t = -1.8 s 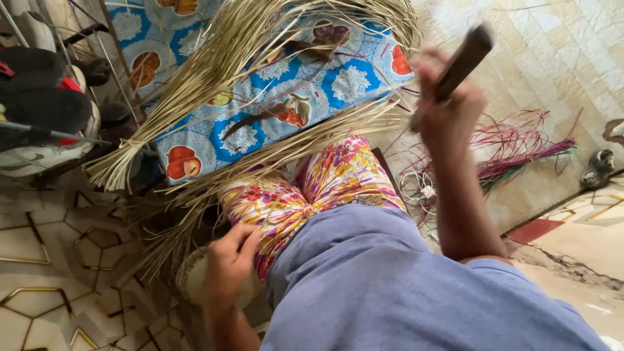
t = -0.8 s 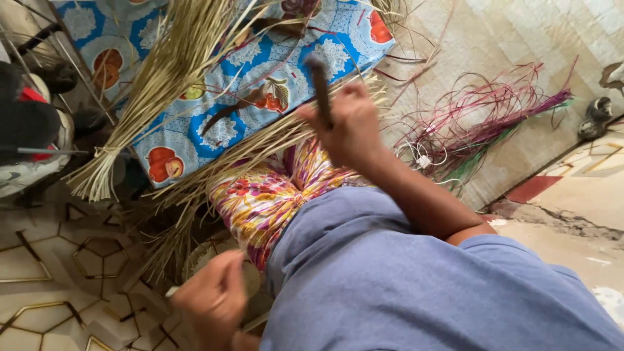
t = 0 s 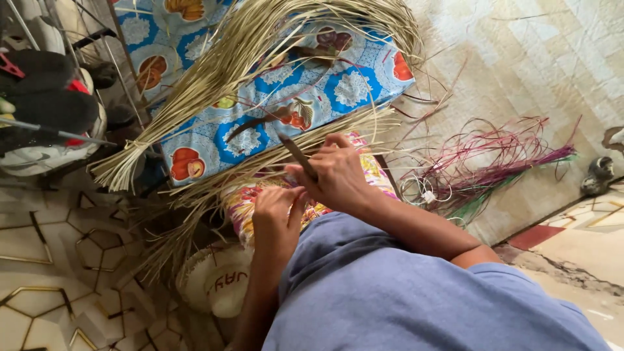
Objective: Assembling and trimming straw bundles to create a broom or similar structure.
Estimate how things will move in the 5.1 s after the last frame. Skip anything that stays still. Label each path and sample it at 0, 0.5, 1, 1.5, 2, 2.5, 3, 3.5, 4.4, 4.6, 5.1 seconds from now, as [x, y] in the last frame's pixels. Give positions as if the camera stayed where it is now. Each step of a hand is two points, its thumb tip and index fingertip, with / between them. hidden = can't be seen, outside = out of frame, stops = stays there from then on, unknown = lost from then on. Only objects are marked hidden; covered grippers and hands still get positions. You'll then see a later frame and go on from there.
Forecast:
dark flat wooden scraping stick: [306, 166] [310, 162] [336, 123] [362, 101] [296, 183] [350, 102] [321, 221] [360, 132] [287, 180] [288, 181] [331, 106]
single pale straw strip: [300, 187] [308, 186] [329, 183] [312, 178] [315, 130] [333, 157] [317, 128] [321, 190] [344, 132] [344, 142] [311, 189]
left hand: [308, 194]/[306, 189] [315, 193]/[313, 193] [310, 227]/[308, 236] [275, 236]/[271, 250] [302, 211]/[304, 216] [299, 248]/[303, 260] [272, 220]/[273, 218] [305, 233]/[299, 254] [299, 208]/[298, 208] [300, 208]/[300, 203] [278, 245]/[282, 249]
right hand: [291, 168]/[313, 181] [293, 163]/[314, 176] [321, 119]/[340, 143] [344, 95]/[347, 107] [281, 186]/[304, 195] [331, 93]/[353, 117] [298, 228]/[273, 213] [330, 131]/[345, 142] [274, 190]/[294, 192] [272, 191]/[297, 193] [314, 101]/[332, 121]

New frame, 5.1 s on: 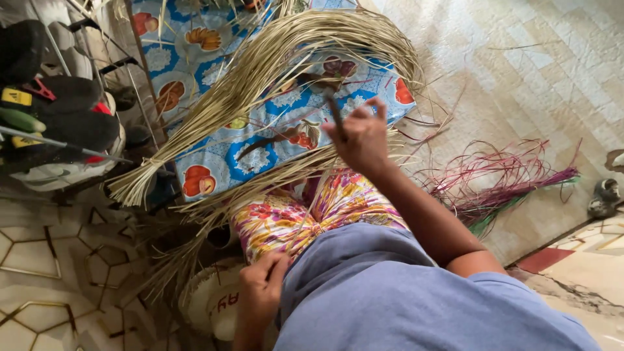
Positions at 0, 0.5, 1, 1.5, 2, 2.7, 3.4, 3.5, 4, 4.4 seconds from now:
dark flat wooden scraping stick: [339, 127] [292, 184] [298, 191] [345, 126] [396, 83] [363, 237] [385, 129] [396, 120] [404, 109] [393, 116]
single pale straw strip: [320, 205] [302, 204] [304, 208] [326, 202] [325, 204] [317, 155] [329, 221] [333, 220] [272, 262] [290, 257]
left hand: [286, 260]/[290, 264] [305, 217]/[295, 203] [306, 212]/[302, 220] [302, 260]/[303, 273] [272, 290]/[269, 303] [302, 229]/[308, 236] [319, 265]/[319, 277] [309, 290]/[310, 301] unknown
right hand: [323, 122]/[339, 141] [279, 188]/[298, 194] [281, 193]/[303, 200] [327, 121]/[344, 141] [378, 77]/[394, 104] [328, 253]/[304, 223] [363, 126]/[357, 146] [376, 114]/[367, 135] [384, 106]/[374, 134] [375, 113]/[375, 144]

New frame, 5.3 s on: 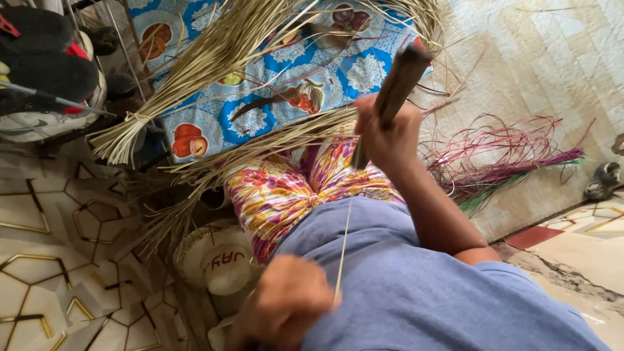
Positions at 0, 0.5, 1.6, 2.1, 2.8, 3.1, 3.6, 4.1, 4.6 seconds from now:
dark flat wooden scraping stick: [390, 102] [383, 84] [324, 73] stops
single pale straw strip: [347, 229] hidden [251, 158] [158, 151] [208, 180] [234, 158] [226, 168] [233, 174] [238, 179]
right hand: [360, 104]/[359, 130] [366, 79]/[382, 105] [263, 197]/[276, 206] [271, 183]/[271, 186] [339, 181]/[341, 166] [291, 178]/[302, 184] [338, 183]/[351, 191] [347, 183]/[350, 191] [357, 186]/[362, 195]

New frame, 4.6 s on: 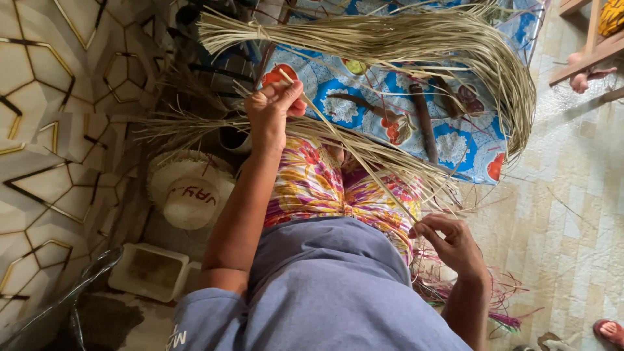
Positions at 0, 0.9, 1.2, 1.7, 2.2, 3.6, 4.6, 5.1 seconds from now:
single pale straw strip: [351, 149] [342, 124] [336, 138] [344, 155] [365, 164] [367, 159] hidden hidden
left hand: [302, 82]/[299, 89] [280, 78]/[276, 81] [201, 73]/[197, 75] [210, 85]/[207, 88] [231, 104]/[226, 105] [311, 144]/[316, 136] [339, 177]/[344, 173] [328, 180]/[333, 177]
right hand: [415, 226]/[410, 236] [403, 176]/[400, 174] [461, 212]/[457, 209] [454, 223]/[451, 215] [468, 220]/[474, 213] [524, 159]/[568, 140] [443, 81]/[448, 73] [443, 71]/[438, 71]

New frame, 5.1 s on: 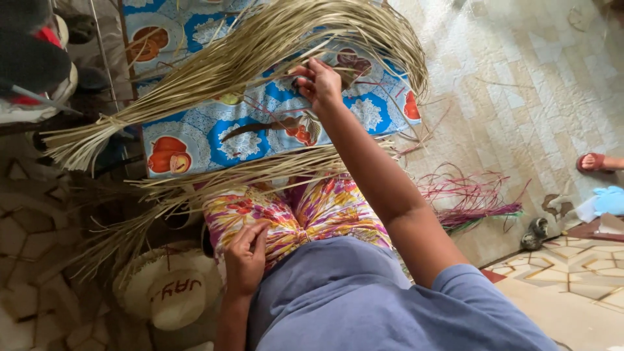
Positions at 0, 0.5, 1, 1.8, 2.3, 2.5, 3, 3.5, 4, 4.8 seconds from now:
dark flat wooden scraping stick: [302, 90] [302, 90] [302, 90] [302, 90] [302, 90] [302, 90] [302, 90] [302, 90] [302, 90] [339, 103]
single pale straw strip: [297, 63] [293, 65] [302, 61] [337, 78] [269, 139] [253, 146] [332, 216] [327, 131] [293, 176] [314, 132]
left hand: [266, 230]/[269, 223] [270, 228]/[275, 221] [271, 230]/[275, 222] [274, 221]/[271, 207] [225, 235]/[229, 244] [157, 217]/[168, 214] [127, 236]/[180, 242] [172, 244]/[196, 242] [255, 224]/[257, 228] [266, 203]/[272, 205]
right hand: [311, 59]/[308, 60] [311, 33]/[310, 40] [314, 33]/[313, 36] [317, 128]/[312, 135] [288, 201]/[279, 203] [315, 152]/[309, 157] [303, 162]/[292, 163] [298, 164]/[297, 169] [337, 132]/[337, 138] [345, 117]/[337, 86]

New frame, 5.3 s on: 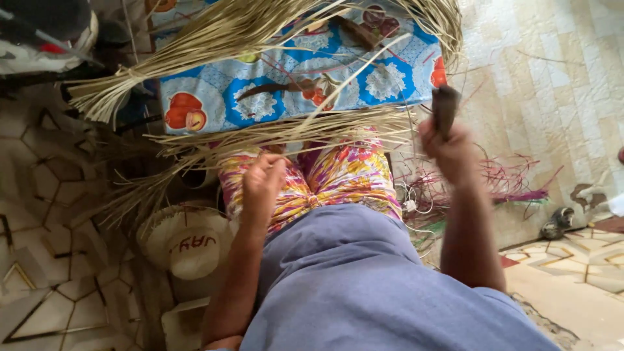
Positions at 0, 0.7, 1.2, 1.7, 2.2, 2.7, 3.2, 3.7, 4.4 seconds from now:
dark flat wooden scraping stick: [444, 117] [329, 168] [358, 115] [346, 103] [323, 144] [375, 103] [469, 71] [523, 115] [382, 249]
single pale straw strip: [336, 93] [372, 101] [393, 91] [376, 86] [372, 117] [361, 167] [366, 181] [378, 154] [348, 164]
left hand: [282, 164]/[288, 165] [320, 186]/[316, 188] [327, 200]/[324, 217] [332, 154]/[332, 145] [319, 170]/[314, 173] [338, 202]/[338, 211] [294, 253]/[292, 261] [250, 238]/[256, 236] [326, 223]/[324, 230]
right hand: [415, 135]/[414, 137] [315, 175]/[320, 178] [343, 120]/[351, 129] [329, 110]/[351, 136] [312, 153]/[327, 162] [364, 100]/[369, 119] [455, 63]/[445, 95] [502, 99]/[471, 80] [351, 239]/[346, 207]

